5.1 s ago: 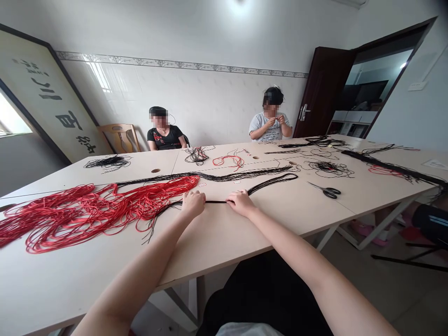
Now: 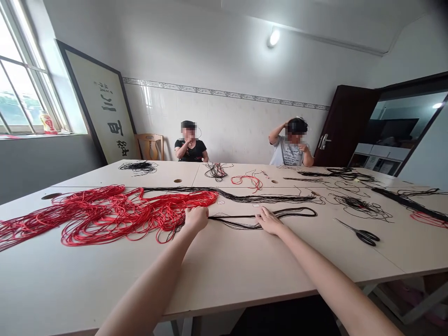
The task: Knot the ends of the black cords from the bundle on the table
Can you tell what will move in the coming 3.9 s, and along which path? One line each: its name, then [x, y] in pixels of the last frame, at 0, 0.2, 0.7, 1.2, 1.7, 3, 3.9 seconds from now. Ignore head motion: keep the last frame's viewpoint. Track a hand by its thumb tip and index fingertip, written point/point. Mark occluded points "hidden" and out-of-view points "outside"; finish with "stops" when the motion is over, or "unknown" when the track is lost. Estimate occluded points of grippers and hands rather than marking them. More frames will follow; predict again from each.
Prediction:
looped bundle of black cords: [237, 218] [239, 218] [243, 220] [251, 214] stops
single black cord: hidden hidden [273, 201] [281, 230] [277, 228] [276, 232] [277, 221]
left hand: [209, 219]/[207, 214] [212, 218]/[210, 213] [218, 210]/[216, 208] [262, 201]/[262, 200] [265, 198]/[261, 190] [265, 199]/[257, 203] [254, 189]/[253, 192]

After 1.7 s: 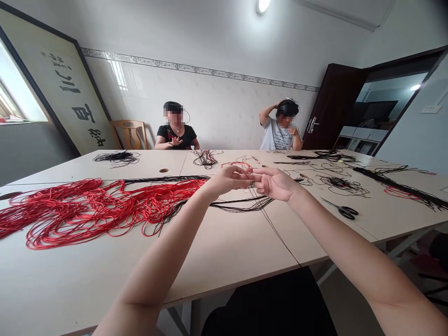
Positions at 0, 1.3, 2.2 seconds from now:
left hand: [252, 184]/[249, 176] [253, 186]/[245, 190] [241, 175]/[240, 179]
right hand: [253, 172]/[248, 171] [249, 191]/[242, 197] [245, 190]/[247, 202]

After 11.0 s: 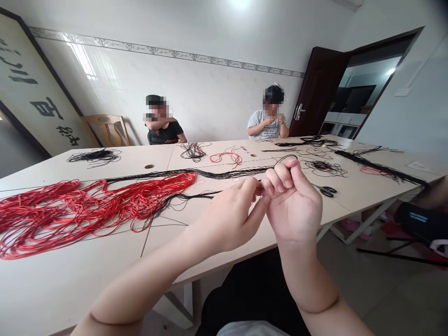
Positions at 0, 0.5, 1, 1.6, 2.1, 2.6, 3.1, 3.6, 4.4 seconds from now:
single black cord: [175, 221] [177, 222] [179, 221] [179, 221] [178, 220] [250, 212] [253, 190] [254, 190] [240, 233]
left hand: [268, 199]/[261, 203] [253, 199]/[256, 202] [252, 199]/[254, 202] [257, 199]/[254, 201] [248, 196]/[251, 201] [246, 190]/[252, 197] [248, 196]/[253, 197] [255, 200]/[251, 199] [242, 175]/[240, 187]
right hand: [293, 165]/[295, 168] [288, 171]/[287, 176] [287, 171]/[287, 175] [291, 172]/[292, 177] [284, 173]/[285, 178] [292, 170]/[294, 173] [288, 171]/[288, 175] [290, 171]/[290, 175] [258, 166]/[262, 163]

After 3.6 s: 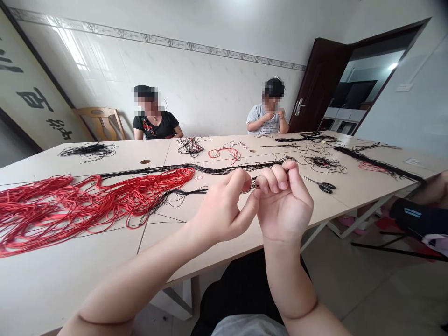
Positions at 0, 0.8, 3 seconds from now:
single black cord: [253, 186] [238, 231] [200, 156]
left hand: [254, 196]/[250, 196] [241, 171]/[239, 183] [109, 136]/[107, 132]
right hand: [292, 167]/[293, 171] [257, 161]/[262, 159] [283, 167]/[279, 166]

